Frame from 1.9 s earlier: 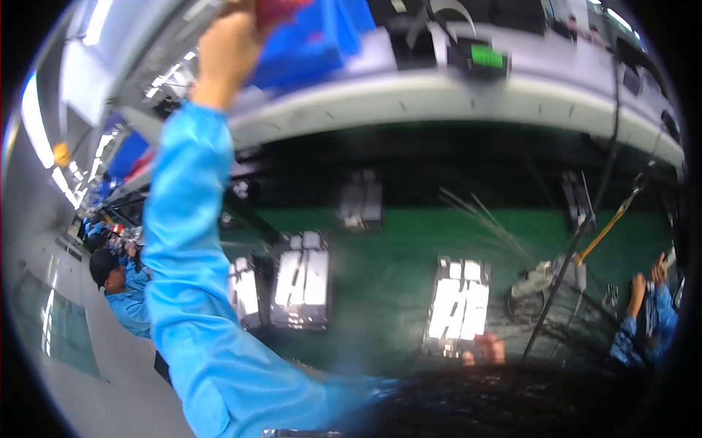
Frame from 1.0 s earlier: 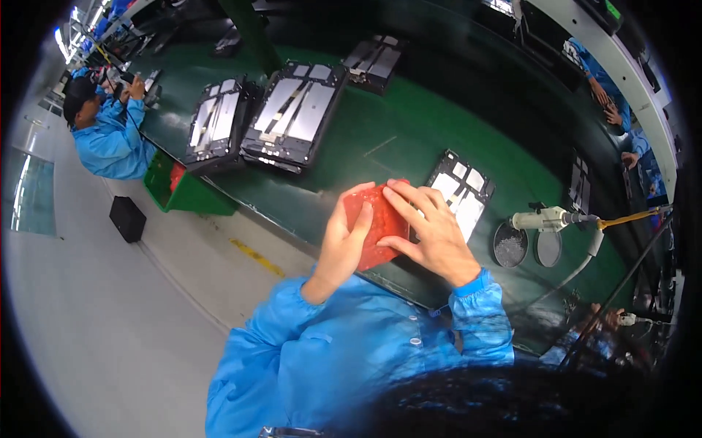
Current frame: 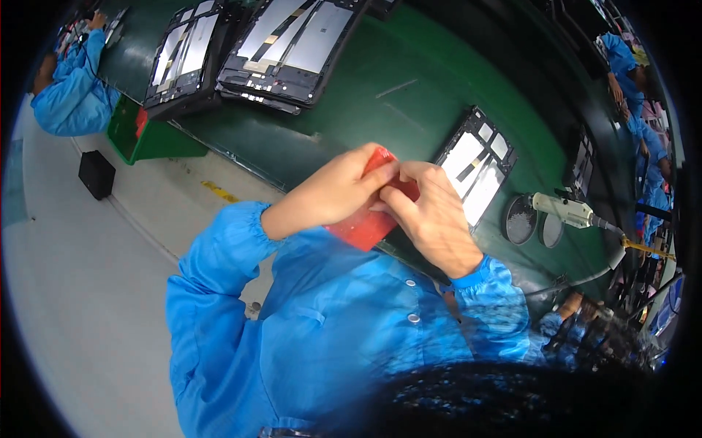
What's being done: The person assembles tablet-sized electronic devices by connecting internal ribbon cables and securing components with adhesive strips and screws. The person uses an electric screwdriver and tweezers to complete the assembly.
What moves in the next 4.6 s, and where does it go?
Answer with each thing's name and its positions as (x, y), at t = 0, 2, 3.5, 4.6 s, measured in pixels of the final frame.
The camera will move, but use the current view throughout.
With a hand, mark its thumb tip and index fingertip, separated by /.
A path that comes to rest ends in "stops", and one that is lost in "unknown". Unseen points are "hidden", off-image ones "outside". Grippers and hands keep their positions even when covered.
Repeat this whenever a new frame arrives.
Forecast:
red bubble-wrap bag of circuit boards: (371, 203) (386, 101) (371, 68) (371, 68)
panel of small circuit boards: hidden (370, 115) (430, 138) (365, 190)
left hand: (391, 171)/(390, 169) (361, 111)/(373, 104) (411, 132)/(411, 110) (354, 173)/(356, 176)
right hand: (389, 209)/(395, 192) (417, 100)/(432, 72) (450, 120)/(444, 104) (362, 162)/(369, 157)

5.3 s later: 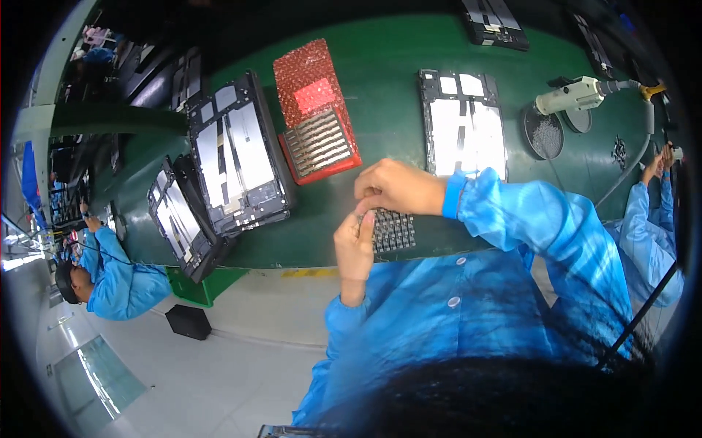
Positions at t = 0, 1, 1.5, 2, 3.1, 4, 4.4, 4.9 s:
panel of small circuit boards: (389, 228) (392, 225) (391, 214) (390, 210) (393, 186) (397, 188) stops
narrow strip of small circuit boards: hidden hidden hidden hidden (355, 115) hidden hidden (369, 108)
open tablet chassis: (494, 20) (494, 20) (494, 20) (494, 20) (494, 20) (407, 1) (262, 120) (174, 207)
electric screwdriver: (573, 96) (573, 96) (573, 96) (573, 96) (573, 96) (568, 92) (574, 100) (582, 113)
left hand: (370, 214)/(375, 210) (390, 210)/(384, 209) (390, 201)/(380, 198) (390, 200)/(355, 181) (409, 206)/(399, 189) (398, 14)/(383, 11) (234, 243)/(231, 200) (172, 256)/(173, 248)
right hand: (367, 210)/(373, 198) (398, 197)/(399, 191) (392, 193)/(398, 181) (395, 193)/(394, 179) (385, 132)/(379, 114) (529, 82)/(533, 65) (562, 88)/(560, 73) (558, 101)/(553, 82)

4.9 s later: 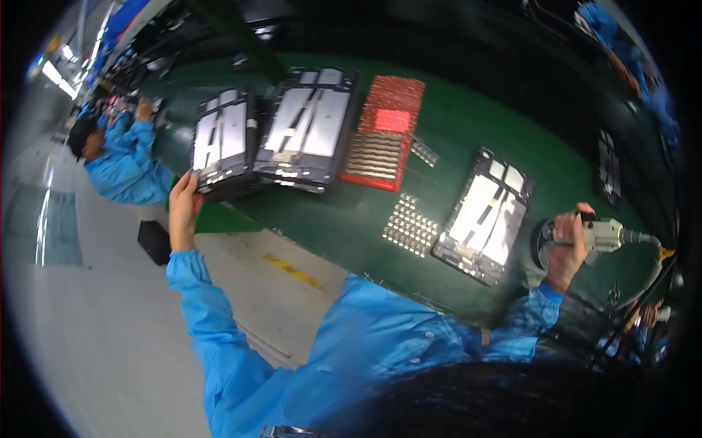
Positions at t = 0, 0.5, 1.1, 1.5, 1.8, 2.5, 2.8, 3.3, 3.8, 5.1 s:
panel of small circuit boards: (411, 227) (411, 227) (413, 231) (390, 203) stops
electric screwdriver: (592, 234) (597, 245) (592, 243) (588, 245) (588, 245) (601, 245) (590, 256) (583, 246) (572, 239) (493, 192)
left hand: (195, 174)/(199, 169) (411, 223)/(415, 195) (411, 206)/(413, 198) (443, 231)/(452, 223) (445, 228)/(454, 221) (439, 227)/(439, 200) (446, 226)/(451, 198) (431, 227)/(443, 192) (437, 228)/(447, 193) (453, 230)/(460, 197)
right hand: (577, 219)/(580, 203) (592, 234)/(588, 218) (591, 237)/(583, 220) (589, 239)/(582, 221) (590, 240)/(581, 223) (588, 238)/(590, 228) (568, 243)/(577, 237) (555, 241)/(566, 235) (553, 242)/(562, 237) (486, 198)/(501, 184)

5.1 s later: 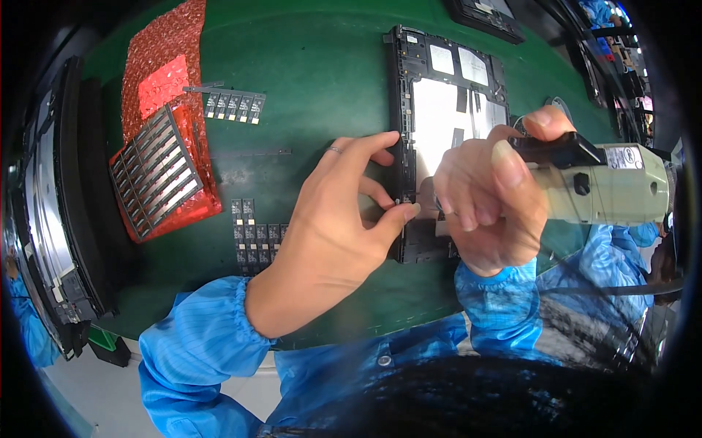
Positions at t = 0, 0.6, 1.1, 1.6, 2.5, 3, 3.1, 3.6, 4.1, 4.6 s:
electric screwdriver: (587, 186) (598, 196) (609, 204) (614, 209) (617, 217) (591, 192) (588, 189) (579, 188) (537, 135) (615, 213)
left hand: (404, 213)/(393, 142) (401, 220)/(416, 166) (413, 218)/(423, 200) (416, 218)/(419, 200) (418, 229)/(421, 194) (410, 212)/(386, 167) (408, 216)/(389, 167) (404, 216)/(389, 168) (393, 205)/(375, 150) (372, 214)/(357, 135)
right hand: (490, 150)/(523, 108) (567, 174)/(582, 114) (583, 186)/(606, 134) (581, 194)/(607, 133) (579, 200)/(607, 150) (512, 156)/(543, 99) (516, 159)/(544, 96) (486, 159)/(506, 115) (430, 141)/(448, 128) (582, 183)/(591, 168)

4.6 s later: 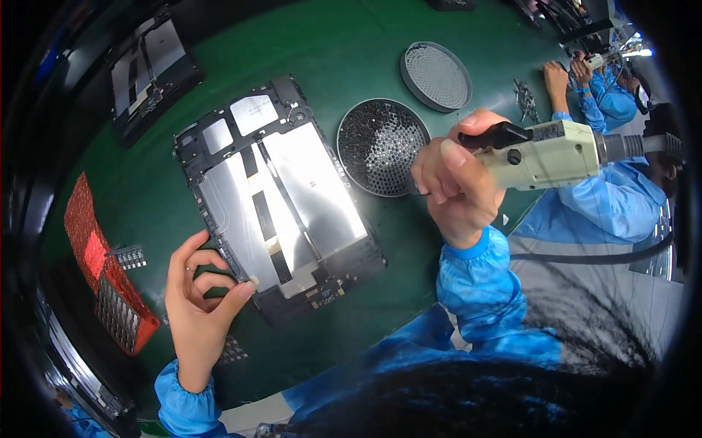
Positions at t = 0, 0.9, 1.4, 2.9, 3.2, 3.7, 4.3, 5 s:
open tablet chassis: (280, 199) (268, 205) (244, 211) (239, 213) (247, 198) (207, 123) (164, 52) (164, 52)
open tablet chassis: (151, 74) (151, 74) (151, 74) (151, 74) (151, 74) (151, 74) (76, 137) (97, 173)
electric screwdriver: (532, 157) (502, 147) (249, 326) (260, 309) (290, 304) (574, 155) (528, 124) (571, 116)
left hand: (248, 289)/(208, 234) (245, 288)/(208, 238) (246, 271)/(219, 228) (249, 269)/(224, 226) (252, 265)/(226, 221) (235, 206)/(195, 162) (104, 179)/(69, 175) (129, 268)/(117, 242)
right hand: (452, 147)/(462, 116) (419, 153)/(433, 118) (219, 300)/(210, 252) (233, 284)/(236, 251) (220, 290)/(225, 270) (508, 136)/(506, 92) (451, 112)/(454, 81) (531, 97)/(519, 66)

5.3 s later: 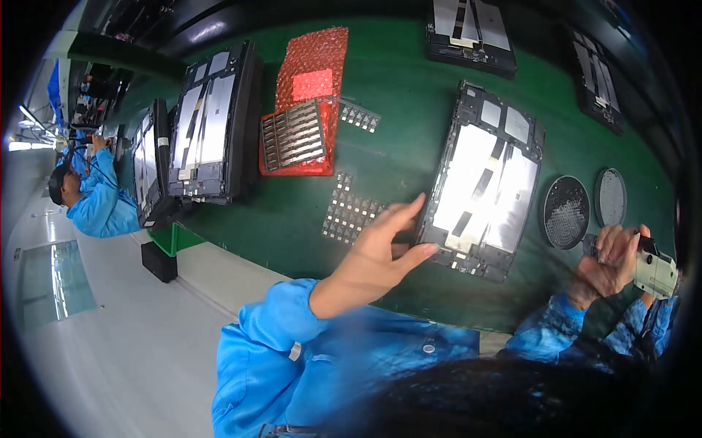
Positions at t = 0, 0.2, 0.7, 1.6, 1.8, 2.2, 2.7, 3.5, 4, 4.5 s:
panel of small circuit boards: (353, 214) (353, 214) (373, 237) (382, 228) (372, 231) stops
open tablet chassis: (483, 181) (483, 185) (483, 185) (483, 185) (483, 185) (483, 185) (481, 178) (478, 178) (468, 179) (476, 176)
electric screwdriver: (649, 269) (645, 270) (641, 267) (635, 267) (634, 266) (634, 267) (632, 266) (622, 250) (557, 229) (532, 201)
left hand: (432, 255)/(428, 203) (370, 210)/(369, 167) (360, 204)/(361, 183) (390, 198)/(399, 192) (402, 201)/(406, 188) (425, 217)/(425, 208) (410, 207)/(406, 182) (405, 210)/(403, 178) (416, 212)/(415, 182) (423, 214)/(425, 197)
right hand: (635, 241)/(639, 219) (632, 242)/(637, 219) (626, 237)/(629, 217) (623, 243)/(626, 215) (624, 243)/(627, 215) (626, 246)/(629, 217) (610, 230)/(623, 218) (590, 215)/(599, 211) (539, 206)/(565, 168) (506, 181)/(522, 135)

